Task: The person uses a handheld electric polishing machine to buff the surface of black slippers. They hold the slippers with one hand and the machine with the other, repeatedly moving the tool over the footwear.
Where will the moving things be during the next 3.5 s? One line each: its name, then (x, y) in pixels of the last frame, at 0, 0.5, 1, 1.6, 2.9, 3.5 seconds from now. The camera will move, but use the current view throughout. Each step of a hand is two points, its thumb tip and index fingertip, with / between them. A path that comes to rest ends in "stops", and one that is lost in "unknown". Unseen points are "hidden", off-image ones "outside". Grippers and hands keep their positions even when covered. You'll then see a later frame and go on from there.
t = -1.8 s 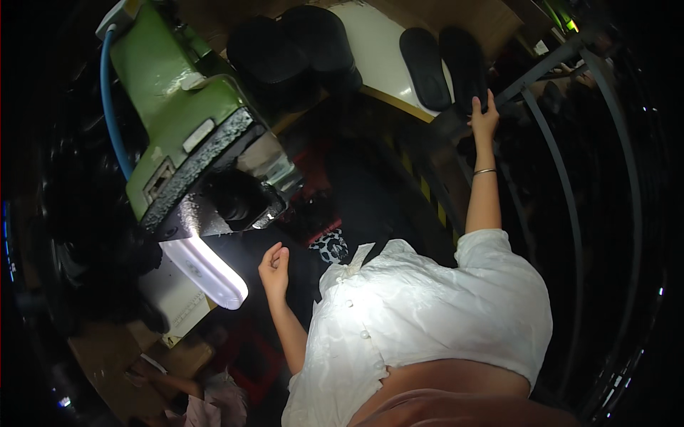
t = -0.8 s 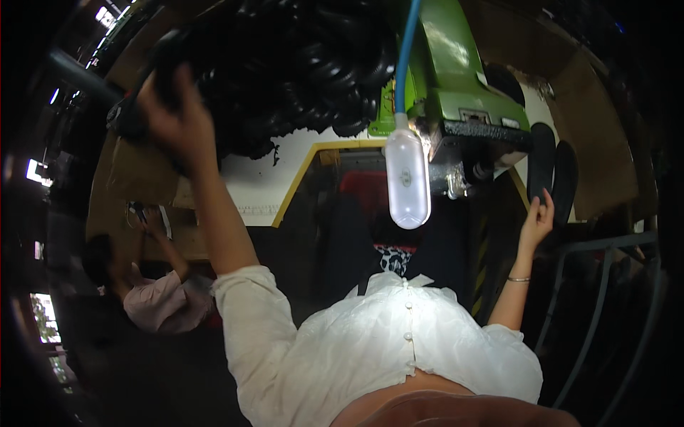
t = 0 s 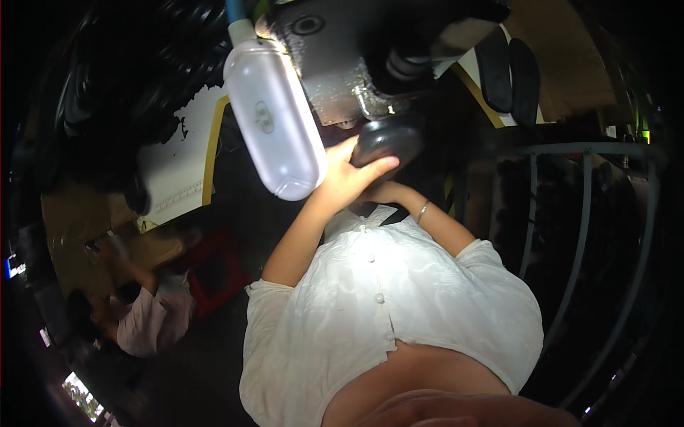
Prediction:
black slipper sole: (385, 147) (365, 159) (399, 136) (345, 152) (414, 142) (357, 141)
left hand: (391, 162)/(380, 143) (357, 155)/(349, 140) (335, 162)/(323, 146) (276, 201)/(263, 189) (350, 149)/(341, 138) (284, 182)/(272, 169)
right hand: (350, 199)/(346, 188) (387, 192)/(381, 176) (482, 131)/(481, 109) (387, 146)/(388, 103) (482, 155)/(480, 135) (430, 112)/(419, 83)

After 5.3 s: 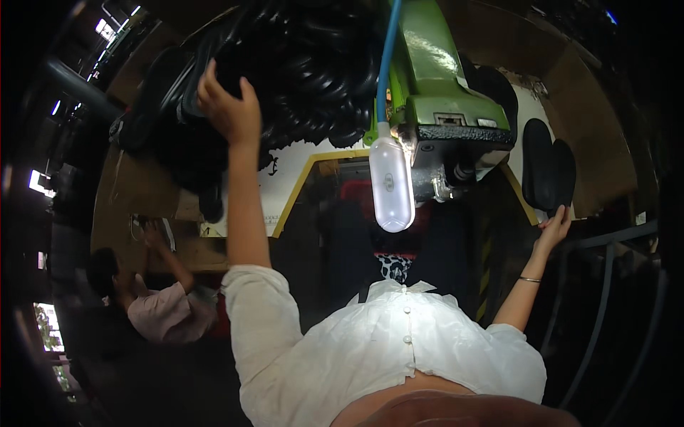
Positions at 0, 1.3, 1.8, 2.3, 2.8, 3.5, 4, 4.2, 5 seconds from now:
black slipper sole: (201, 77) (415, 233) (420, 240) (472, 217) (411, 220) (410, 230) (424, 234) (440, 231) (392, 223)
left hand: (250, 87)/(230, 69) (437, 225)/(427, 220) (412, 232)/(405, 216) (409, 233)/(402, 218) (348, 239)/(336, 222) (393, 258)/(390, 245) (414, 222)/(413, 214) (408, 225)/(404, 215) (322, 245)/(313, 235)
right hand: (560, 203)/(564, 201) (384, 279)/(383, 262) (443, 268)/(447, 262) (539, 207)/(546, 184) (473, 212)/(481, 192) (412, 225)/(426, 176) (448, 271)/(445, 257) (483, 254)/(485, 238) (434, 225)/(438, 197)

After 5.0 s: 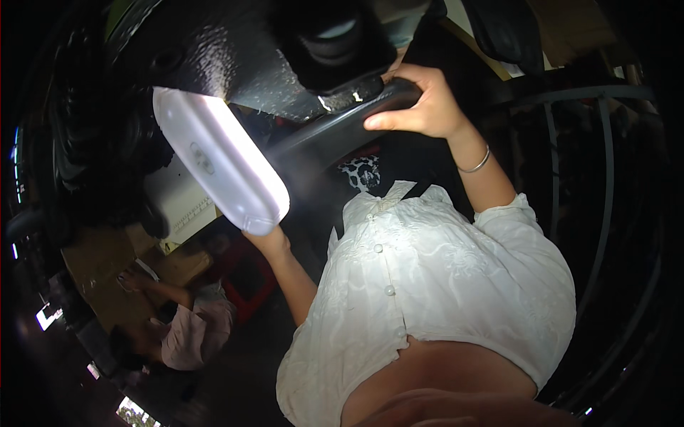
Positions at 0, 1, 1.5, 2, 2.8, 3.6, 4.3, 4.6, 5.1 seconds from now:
black slipper sole: (326, 139) (364, 125) (531, 37) (456, 105) (384, 118) (381, 115) (528, 24) (527, 29) (530, 41)
left hand: (267, 196)/(254, 190) (301, 155)/(293, 140) (310, 151)/(304, 144) (380, 158)/(350, 122) (373, 131)/(360, 118) (304, 154)/(301, 144) (132, 124)/(110, 137) (81, 130)/(74, 146) (87, 108)/(82, 117)
right hand: (375, 125)/(366, 87) (411, 127)/(397, 79) (560, 70)/(561, 59) (534, 106)/(532, 83) (451, 119)/(447, 99) (450, 114)/(436, 89) (537, 58)/(548, 60) (536, 57)/(547, 53) (505, 27)/(511, 17)

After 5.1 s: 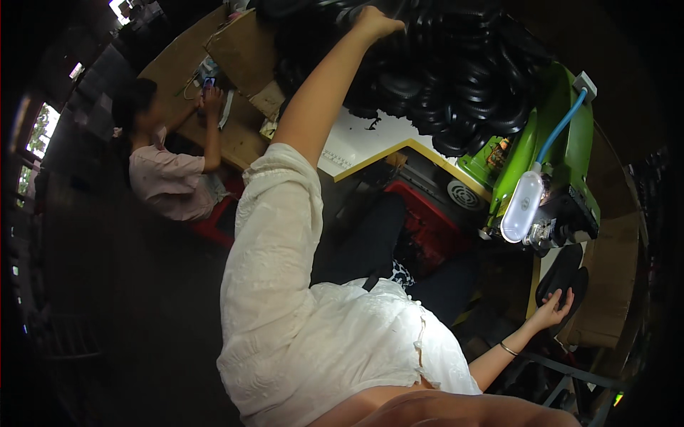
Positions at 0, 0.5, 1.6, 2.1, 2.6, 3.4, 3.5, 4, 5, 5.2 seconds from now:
black slipper sole: (570, 299) (569, 296) (571, 285) stops
black slipper sole: (369, 19) (353, 19) (458, 270) (471, 279) (481, 261) (433, 243) (434, 245) (448, 260) (470, 253) (455, 242)
left hand: (399, 28)/(384, 21) (376, 25)/(369, 4) (476, 269)/(474, 259) (461, 263)/(466, 248) (432, 241)/(432, 227) (365, 245)/(364, 236) (381, 257)/(382, 248) (461, 245)/(460, 236) (398, 221)/(400, 211) (383, 214)/(384, 201)
right hand: (561, 291)/(570, 289) (554, 293)/(560, 290) (399, 276)/(404, 261) (470, 308)/(475, 302) (517, 298)/(530, 289) (467, 254)/(498, 225) (463, 251)/(497, 220) (440, 278)/(447, 260) (518, 273)/(530, 253) (498, 264)/(509, 248)

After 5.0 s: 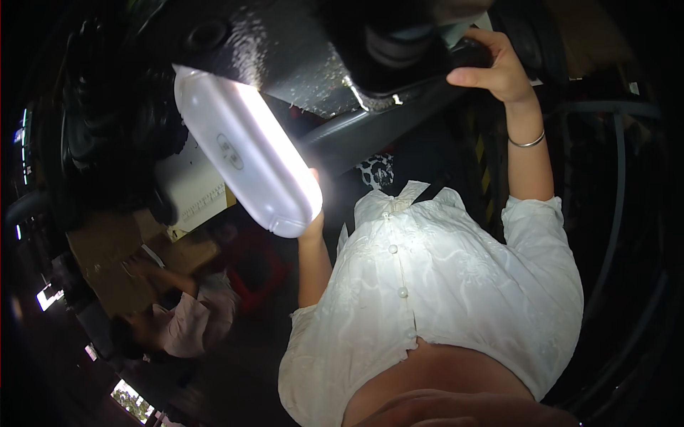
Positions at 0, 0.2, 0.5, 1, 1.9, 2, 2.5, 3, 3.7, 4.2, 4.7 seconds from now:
black slipper sole: (379, 120) (352, 133) (330, 144) (344, 135) (376, 123) (375, 123) (395, 109) (374, 116) (311, 149) (367, 136) (405, 98)
left hand: (295, 175)/(288, 163) (279, 189)/(267, 176) (264, 198)/(250, 187) (311, 178)/(303, 172) (302, 167)/(296, 168) (299, 170)/(292, 173) (341, 153)/(320, 153) (312, 151)/(292, 149) (254, 180)/(234, 180) (312, 177)/(292, 178) (348, 135)/(330, 137)
right hand: (455, 79)/(442, 44) (418, 104)/(408, 72) (375, 138)/(365, 94) (367, 147)/(355, 81) (430, 111)/(440, 102) (429, 114)/(446, 101) (456, 96)/(481, 62) (434, 90)/(449, 49) (361, 133)/(369, 82) (423, 113)/(431, 76) (475, 70)/(481, 40)

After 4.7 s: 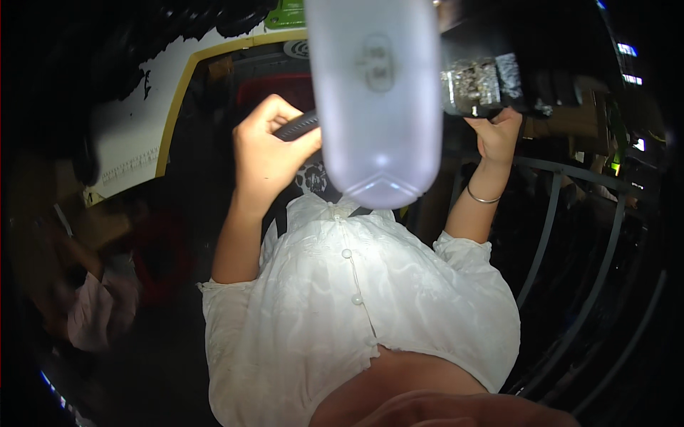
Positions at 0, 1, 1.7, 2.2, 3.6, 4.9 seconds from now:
black slipper sole: (395, 110) (300, 154) (365, 130) (424, 119) (538, 78) (526, 97)
left hand: (324, 128)/(306, 123) (247, 166)/(231, 158) (276, 158)/(264, 138) (337, 135)/(319, 121) (256, 91)/(250, 73) (377, 159)/(363, 132)
right hand: (464, 108)/(478, 86) (318, 140)/(350, 85) (412, 135)/(419, 120) (474, 126)/(485, 111) (500, 91)/(532, 100) (320, 185)/(314, 157)

